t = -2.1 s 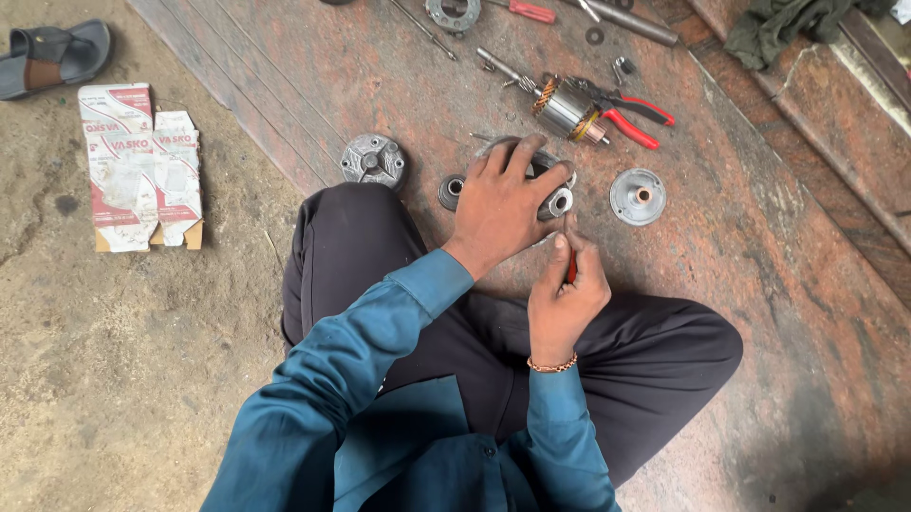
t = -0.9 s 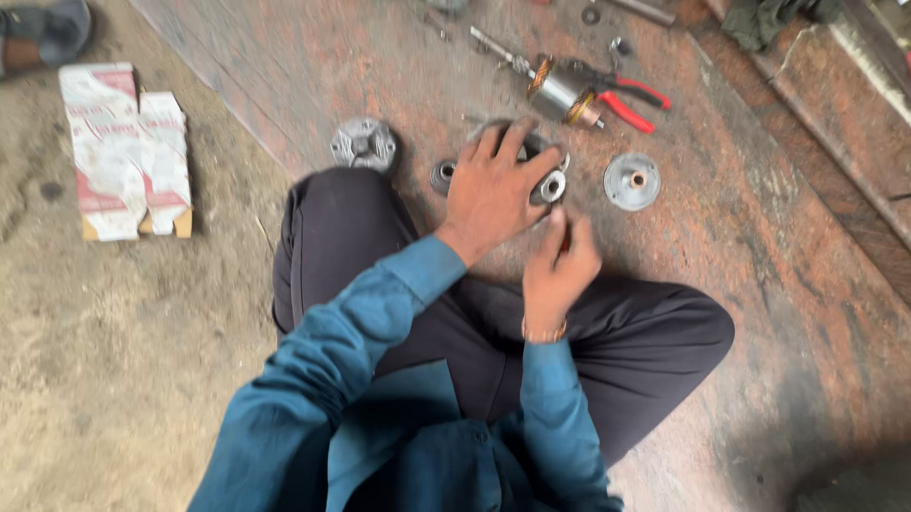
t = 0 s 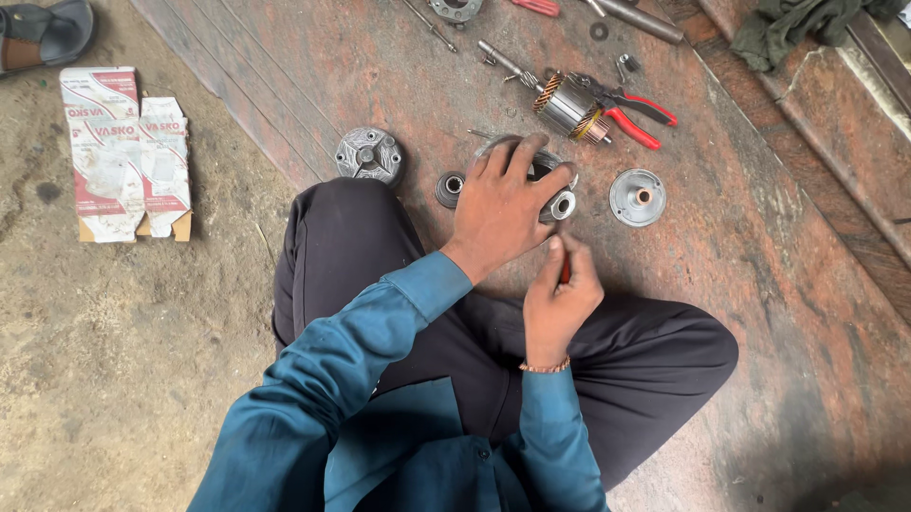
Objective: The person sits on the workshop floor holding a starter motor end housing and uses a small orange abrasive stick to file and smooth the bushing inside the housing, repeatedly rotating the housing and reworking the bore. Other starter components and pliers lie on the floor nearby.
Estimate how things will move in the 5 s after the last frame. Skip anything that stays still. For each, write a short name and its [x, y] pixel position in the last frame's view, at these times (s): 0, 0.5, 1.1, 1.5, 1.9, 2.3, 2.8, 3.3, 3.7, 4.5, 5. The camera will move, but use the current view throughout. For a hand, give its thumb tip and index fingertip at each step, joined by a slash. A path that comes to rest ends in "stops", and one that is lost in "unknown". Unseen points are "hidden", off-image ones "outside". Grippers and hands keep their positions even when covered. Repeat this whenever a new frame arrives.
metal starter motor end housing: [532, 182] [530, 170] [521, 171] [526, 174] [529, 182] [532, 174] [527, 169] [529, 189] [532, 208] [547, 234] [558, 179]
orange abrasive stick: [565, 266] [569, 243] [565, 246] [563, 252] [568, 248] [574, 243] [572, 240] [575, 266] [588, 280] [675, 228] [647, 193]
left hand: [561, 217]/[568, 169] [557, 213]/[563, 159] [547, 214]/[554, 161] [555, 214]/[558, 162] [559, 217]/[564, 169] [561, 207]/[564, 161] [555, 204]/[559, 158] [558, 225]/[562, 178] [566, 238]/[568, 195] [552, 255]/[588, 223] [575, 230]/[601, 174]
right hand: [563, 238]/[566, 228] [563, 227]/[566, 212] [558, 235]/[561, 215] [560, 225]/[564, 209] [567, 228]/[568, 211] [571, 225]/[576, 206] [566, 214]/[569, 200] [567, 238]/[568, 225] [574, 254]/[576, 241] [675, 237]/[682, 222] [647, 191]/[643, 180]

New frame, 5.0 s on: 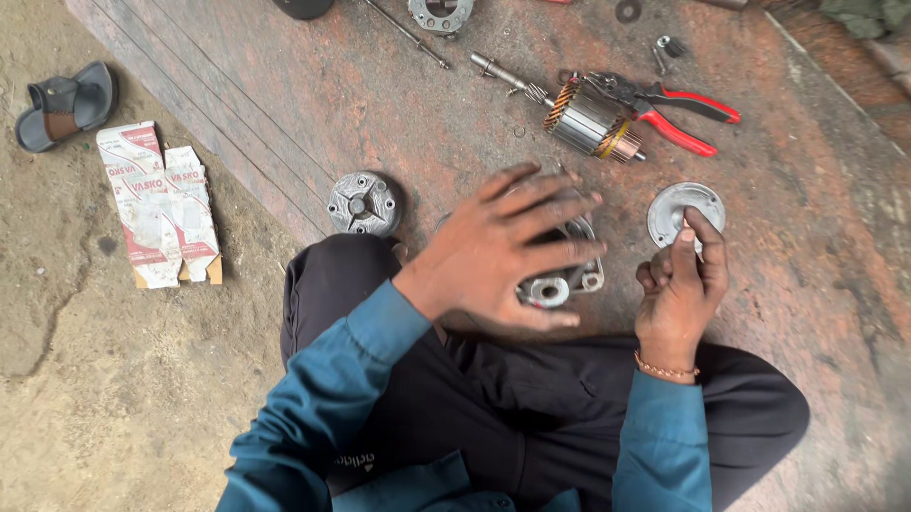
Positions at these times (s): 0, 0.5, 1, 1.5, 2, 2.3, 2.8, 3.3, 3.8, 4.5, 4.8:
metal starter motor end housing: [548, 256] [544, 225] [531, 274] [533, 294] [544, 287] [543, 287] [542, 286] [542, 287] [542, 283] [533, 282] [535, 278]
orange abrasive stick: [688, 232] [677, 212] [633, 255] [605, 297] [602, 318] [589, 319] [581, 370] [577, 360] [575, 361] [565, 348] [569, 346]
left hand: [573, 320]/[602, 250] [581, 294]/[583, 249] [578, 298]/[551, 247] [563, 315]/[575, 258] [577, 315]/[575, 256] [575, 312]/[575, 255] [574, 318]/[583, 290] [572, 315]/[575, 294] [569, 309]/[569, 290] [562, 310]/[562, 288] [564, 305]/[564, 285]
right hand: [687, 230]/[683, 213] [678, 220]/[676, 201] [629, 265]/[635, 238] [600, 306]/[604, 279] [603, 333]/[609, 308] [583, 329]/[593, 305] [562, 342]/[567, 323] [562, 336]/[570, 320] [562, 334]/[570, 315] [556, 331]/[566, 308] [555, 328]/[566, 308]

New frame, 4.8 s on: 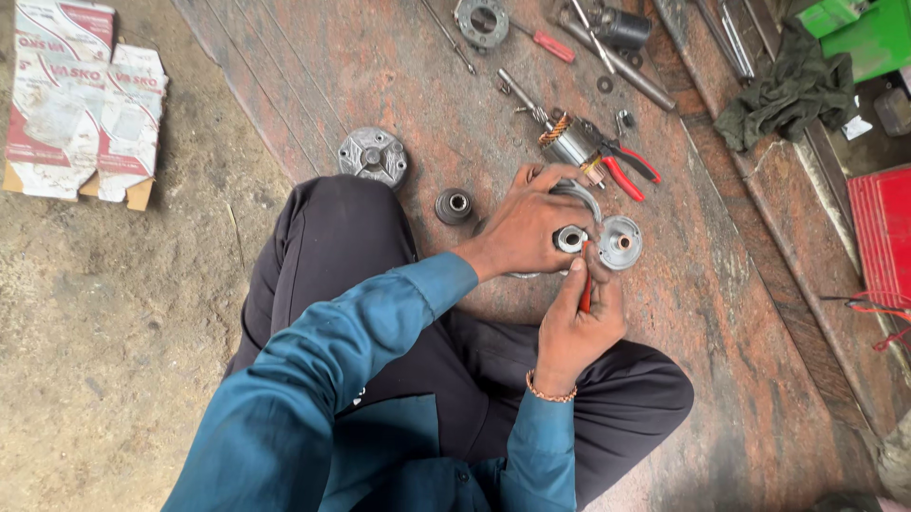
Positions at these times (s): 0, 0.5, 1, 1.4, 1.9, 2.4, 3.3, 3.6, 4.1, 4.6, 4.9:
metal starter motor end housing: [561, 229] [558, 233] [559, 233] [559, 232] [559, 228] [557, 230] [547, 236] [549, 237] [547, 229] [544, 222] [544, 219]
orange abrasive stick: [587, 282] [579, 294] [582, 291] [583, 289] [582, 290] [576, 296] [588, 296] [585, 289] [580, 275] [576, 264] [577, 259]
left hand: [581, 254]/[585, 236] [582, 256]/[585, 240] [585, 255]/[586, 237] [579, 255]/[586, 231] [581, 251]/[585, 229] [587, 248]/[586, 230] [556, 263]/[569, 255] [574, 267]/[596, 211] [572, 258]/[570, 216] [574, 250]/[572, 200] [573, 245]/[570, 197]
right hand: [579, 265]/[589, 250] [572, 271]/[581, 260] [574, 270]/[583, 261] [580, 262]/[588, 250] [577, 268]/[584, 258] [573, 268]/[582, 253] [579, 298]/[596, 276] [573, 286]/[598, 260] [567, 262]/[582, 238] [564, 251]/[578, 229] [565, 249]/[580, 225]

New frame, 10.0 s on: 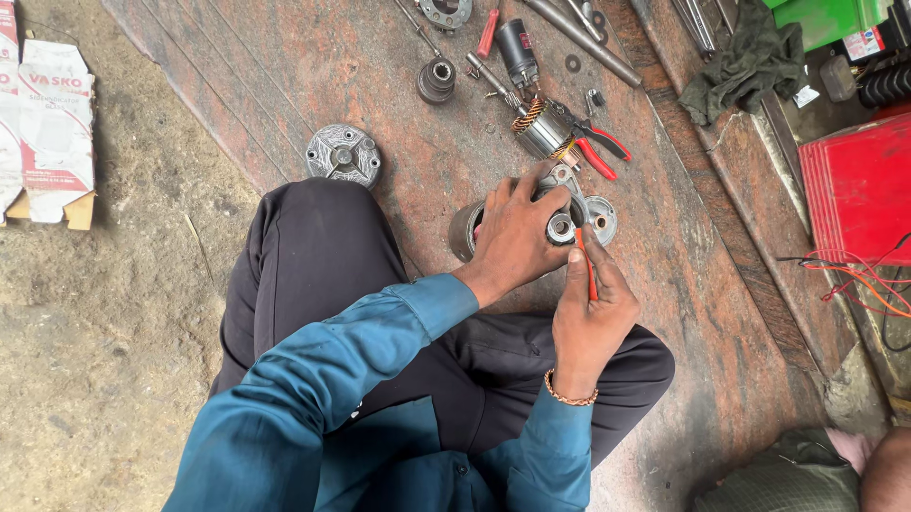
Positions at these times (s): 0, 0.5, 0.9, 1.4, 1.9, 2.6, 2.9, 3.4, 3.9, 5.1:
right hand: [575, 254]/[588, 231] [579, 250]/[587, 227] [584, 257]/[591, 234] [579, 248]/[583, 223] [579, 253]/[585, 226] [578, 252]/[582, 225] [577, 248]/[582, 221] [582, 249]/[583, 223] [573, 242]/[572, 216] [581, 248]/[583, 218]

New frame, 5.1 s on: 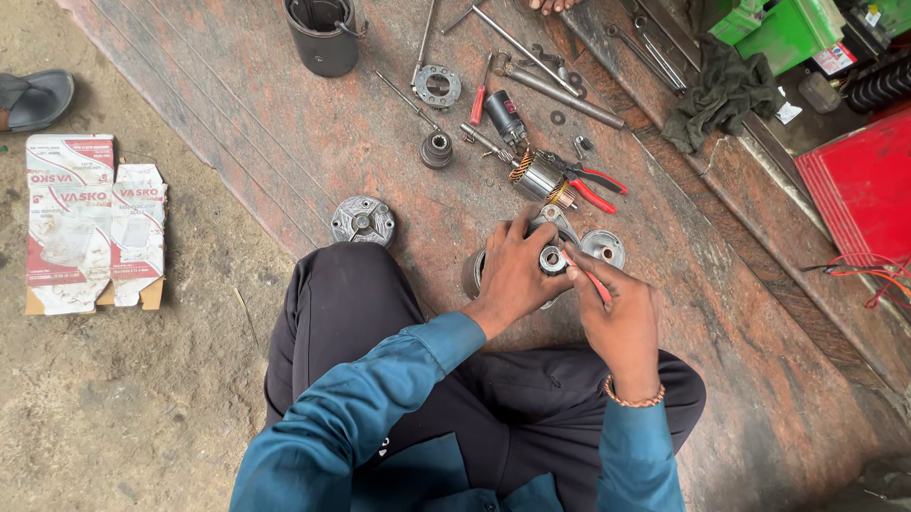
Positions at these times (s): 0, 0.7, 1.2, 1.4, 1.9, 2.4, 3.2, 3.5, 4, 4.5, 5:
metal starter motor end housing: [538, 260] [539, 259] [539, 260] [538, 262] [538, 259] [554, 247] [535, 262] [534, 280] [537, 278] [534, 267] [537, 279]
orange abrasive stick: [592, 282] [593, 281] [590, 281] [586, 277] [593, 286] [623, 294] [582, 299] [580, 310] [577, 319] stops
left hand: [575, 279]/[555, 239] [576, 277]/[556, 235] [576, 279]/[556, 238] [573, 276]/[556, 230] [580, 282]/[555, 244] [586, 270]/[573, 213] [562, 293]/[548, 247] [569, 309]/[553, 261] [566, 315]/[553, 260] [566, 304]/[549, 251] [567, 307]/[554, 269]
right hand: [575, 274]/[572, 248] [573, 275]/[569, 249] [576, 277]/[570, 251] [568, 268]/[565, 242] [577, 279]/[576, 253] [610, 290]/[625, 264] [566, 294]/[572, 267] [564, 303]/[570, 276] [566, 314]/[568, 289] [566, 301]/[567, 278] [565, 303]/[567, 277]

